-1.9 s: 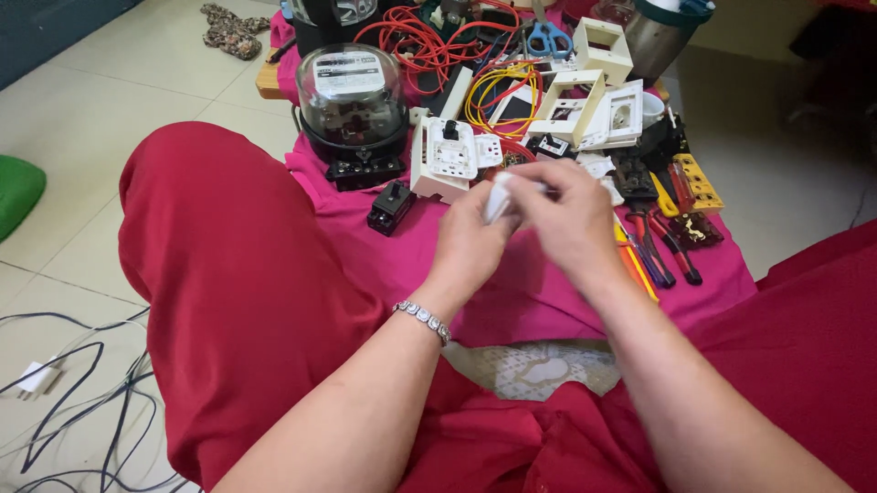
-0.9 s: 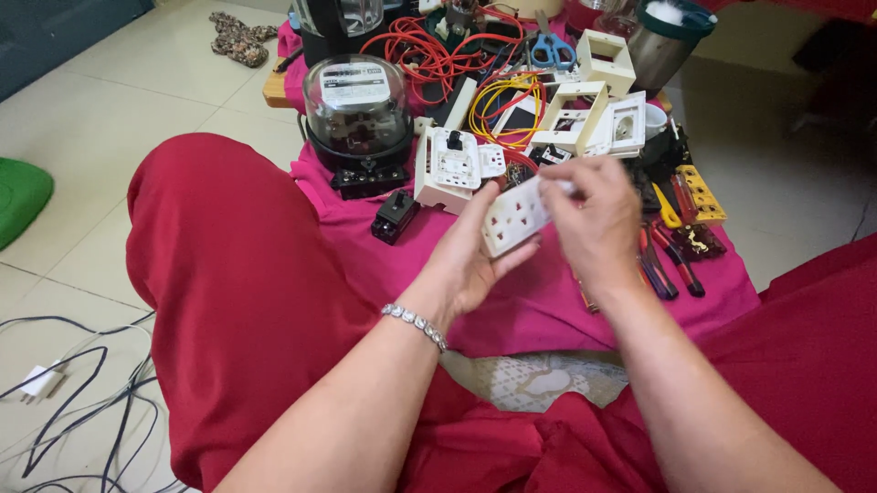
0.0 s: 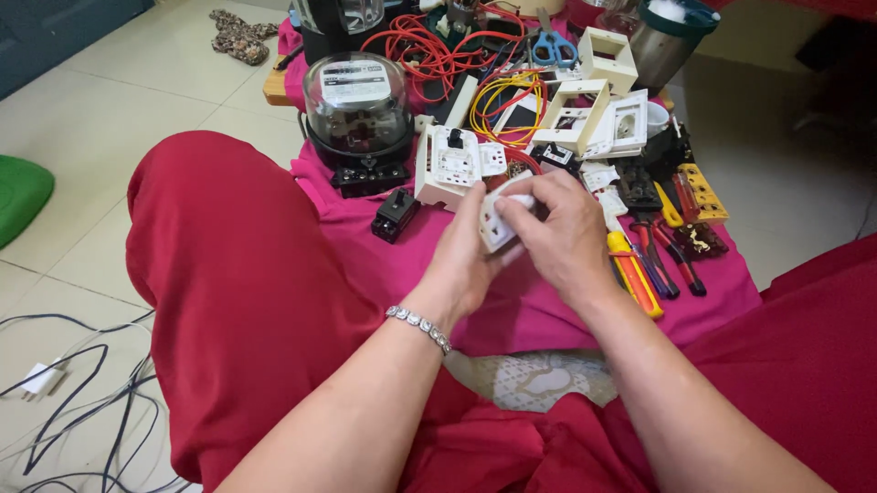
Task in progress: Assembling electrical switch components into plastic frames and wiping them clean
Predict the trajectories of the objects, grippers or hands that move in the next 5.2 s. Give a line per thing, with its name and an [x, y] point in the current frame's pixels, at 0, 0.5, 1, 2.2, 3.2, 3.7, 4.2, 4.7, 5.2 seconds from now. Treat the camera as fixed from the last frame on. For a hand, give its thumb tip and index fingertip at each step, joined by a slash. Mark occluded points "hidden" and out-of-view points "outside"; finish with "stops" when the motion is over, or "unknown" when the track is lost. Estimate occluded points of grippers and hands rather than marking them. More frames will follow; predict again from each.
white three-socket outlet cover: [502, 215] [492, 195] [482, 192] [503, 188] [521, 219] [510, 224] [523, 232] [521, 225] [510, 219]
white cleaning wipe: [519, 201] [539, 197] [500, 222] [540, 196] [553, 187] [557, 186] [568, 182] [549, 181] [529, 190]
left hand: [480, 174]/[498, 196] [450, 168]/[482, 187] [443, 164]/[469, 177] [472, 163]/[494, 178] [506, 199]/[510, 204] [506, 197]/[508, 191] [524, 214]/[520, 203] [540, 228]/[534, 202] [522, 231]/[521, 213]
right hand: [499, 206]/[503, 198] [521, 201]/[528, 193] [486, 228]/[487, 219] [525, 197]/[532, 191] [532, 189]/[541, 182] [539, 189]/[541, 184] [547, 185]/[555, 178] [528, 181]/[532, 176] [516, 196]/[518, 185]

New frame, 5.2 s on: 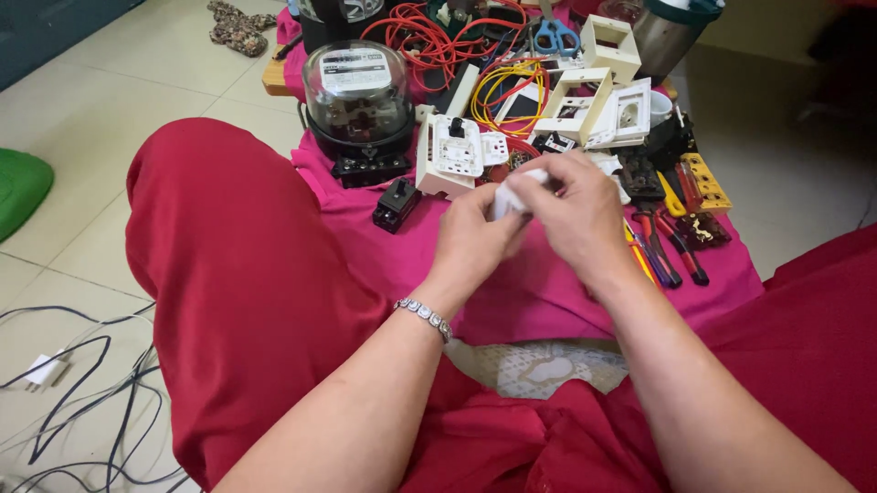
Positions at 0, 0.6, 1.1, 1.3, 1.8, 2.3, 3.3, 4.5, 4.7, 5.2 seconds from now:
white three-socket outlet cover: [508, 210] [515, 200] [519, 200] [511, 211] [501, 203] [532, 207] [505, 203] [491, 189] [509, 207] [519, 208]
white cleaning wipe: [528, 179] [548, 176] [556, 179] [528, 183] [525, 182] [578, 179] [534, 179] [538, 187] [538, 180] [556, 174]
left hand: [521, 221]/[520, 203] [521, 217]/[520, 203] [537, 217]/[520, 193] [531, 233]/[521, 215] [525, 220]/[518, 209] [519, 164]/[524, 184] [479, 162]/[497, 182] [455, 156]/[476, 171] [483, 173]/[499, 188] [488, 177]/[506, 188]
right hand: [514, 185]/[517, 174] [537, 179]/[541, 170] [545, 161]/[542, 162] [525, 176]/[525, 170] [513, 181]/[515, 174] [573, 161]/[572, 165] [529, 188]/[524, 171] [536, 194]/[535, 178] [538, 188]/[536, 175] [555, 183]/[554, 169]

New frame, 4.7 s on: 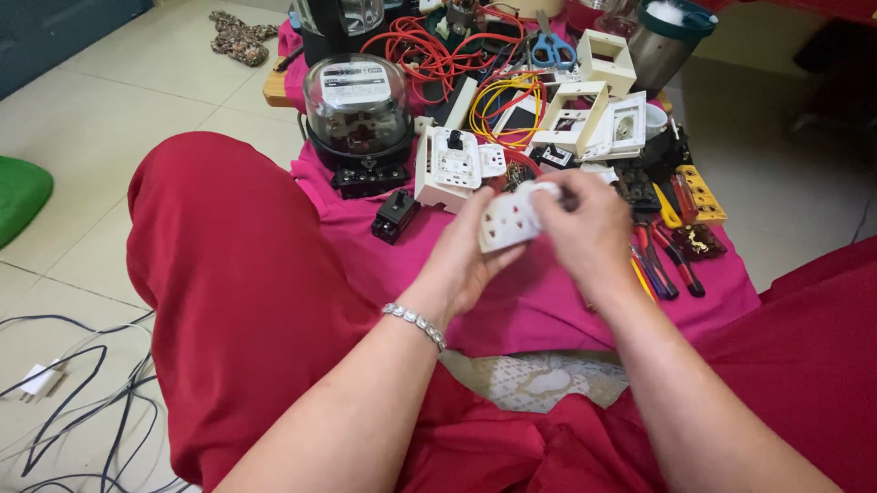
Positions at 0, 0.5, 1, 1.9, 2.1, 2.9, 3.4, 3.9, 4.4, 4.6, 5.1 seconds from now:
white three-socket outlet cover: [513, 218] [522, 219] [513, 207] [507, 198] [502, 194] [508, 204] [491, 218] [494, 197] [515, 213] [499, 215] [492, 214]
white cleaning wipe: [541, 192] [559, 186] [562, 193] [553, 195] [544, 194] [541, 203] [502, 212] [493, 219] [544, 195] [524, 205] [512, 210]
left hand: [487, 185]/[503, 200] [492, 188]/[509, 199] [472, 180]/[486, 196] [471, 173]/[490, 179] [470, 163]/[486, 171] [490, 173]/[495, 184] [472, 181]/[492, 193] [460, 180]/[478, 189] [529, 241]/[535, 212] [518, 232]/[517, 218] [496, 238]/[506, 227]
right hand: [541, 200]/[539, 187] [558, 195]/[557, 182] [555, 203]/[552, 189] [561, 190]/[560, 177] [534, 200]/[544, 184] [536, 212]/[530, 195] [497, 221]/[491, 200] [484, 230]/[477, 209] [534, 200]/[532, 181] [509, 212]/[506, 195] [501, 216]/[500, 197]

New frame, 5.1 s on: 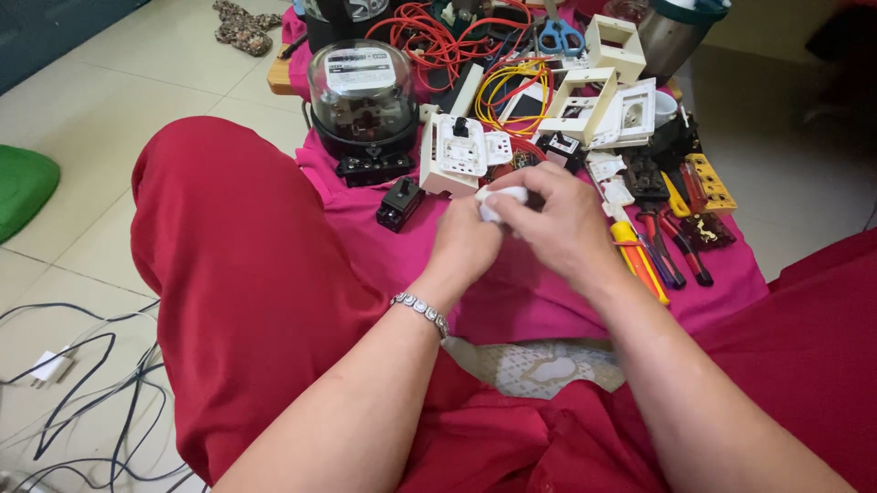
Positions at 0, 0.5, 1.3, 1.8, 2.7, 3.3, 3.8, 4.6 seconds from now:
white three-socket outlet cover: [488, 201] [522, 195] [539, 221] [542, 221] [514, 219] [519, 215] [512, 209] [512, 207]
white cleaning wipe: [507, 197] [578, 174] [569, 187] [570, 187] [540, 178] [543, 185] [534, 192] [535, 193]
left hand: [492, 226]/[502, 215] [534, 201]/[506, 163] [528, 251]/[557, 157] [530, 253]/[559, 160] [498, 176]/[503, 193] [519, 184]/[517, 177] [494, 177]/[505, 177] [500, 169]/[510, 179]
right hand: [496, 203]/[495, 183] [562, 178]/[562, 166] [554, 198]/[566, 186] [557, 201]/[564, 189] [535, 195]/[535, 168] [537, 195]/[541, 194] [518, 204]/[526, 179] [523, 197]/[533, 191]

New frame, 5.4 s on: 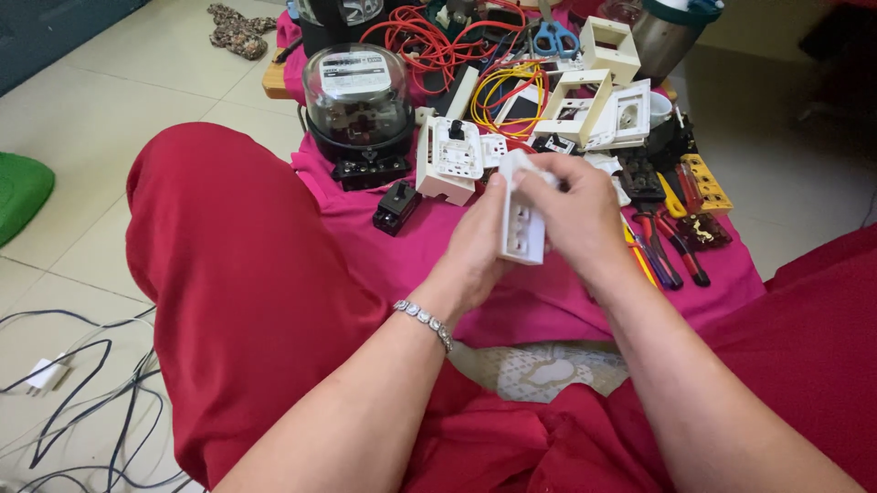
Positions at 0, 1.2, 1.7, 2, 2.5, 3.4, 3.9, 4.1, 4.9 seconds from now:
white three-socket outlet cover: [522, 212] [517, 211] [505, 205] [511, 210] [510, 208] [493, 196] [489, 187] [486, 188] [481, 183]
white cleaning wipe: [534, 177] [529, 181] [523, 193] [531, 192] [528, 188] [503, 216] [488, 223] [492, 228] [497, 242]
left hand: [496, 173]/[520, 190] [495, 169]/[517, 184] [490, 165]/[511, 183] [496, 173]/[513, 190] [496, 170]/[509, 185] [470, 169]/[496, 193] [463, 156]/[485, 181] [462, 155]/[480, 177] [462, 152]/[472, 167]
right hand: [518, 183]/[521, 166] [511, 189]/[516, 176] [507, 194]/[508, 182] [511, 197]/[515, 191] [516, 194]/[517, 182] [492, 227]/[491, 221] [484, 221]/[479, 218] [491, 233]/[487, 232] [475, 226]/[473, 231]

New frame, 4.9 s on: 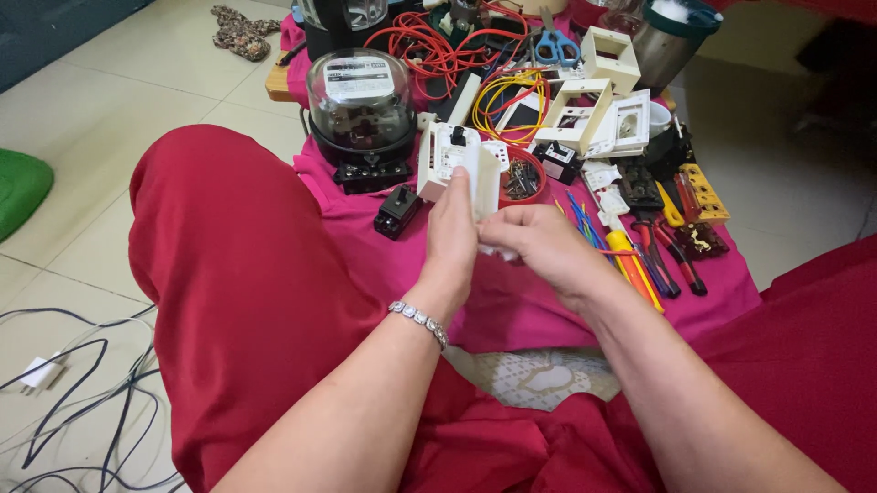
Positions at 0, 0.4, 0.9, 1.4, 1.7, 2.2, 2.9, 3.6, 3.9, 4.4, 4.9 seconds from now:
white three-socket outlet cover: [484, 192] [464, 186] [484, 195] [506, 183] [528, 190] [514, 181] [496, 179] [477, 174] [482, 174] [490, 171] [518, 180]
white cleaning wipe: [499, 249] [522, 196] [507, 223] [507, 237] [507, 244] [508, 256] [505, 234] hidden hidden hidden hidden
left hand: [465, 161]/[475, 175] [429, 165]/[455, 171] [456, 163]/[463, 170] [498, 180]/[505, 155] [519, 190]/[529, 155] [505, 178]/[515, 140] [484, 170]/[491, 141] [462, 167]/[468, 141] [471, 170]/[476, 141] [480, 169]/[484, 138] [504, 179]/[514, 144]
right hand: [477, 234]/[475, 239] [529, 188]/[532, 186] [497, 225]/[490, 215] [494, 246]/[489, 241] [495, 241]/[489, 244] [486, 230]/[482, 235] [496, 247]/[488, 230] [478, 235]/[474, 222] [476, 237]/[479, 209] [473, 237]/[475, 217] [487, 234]/[484, 230]

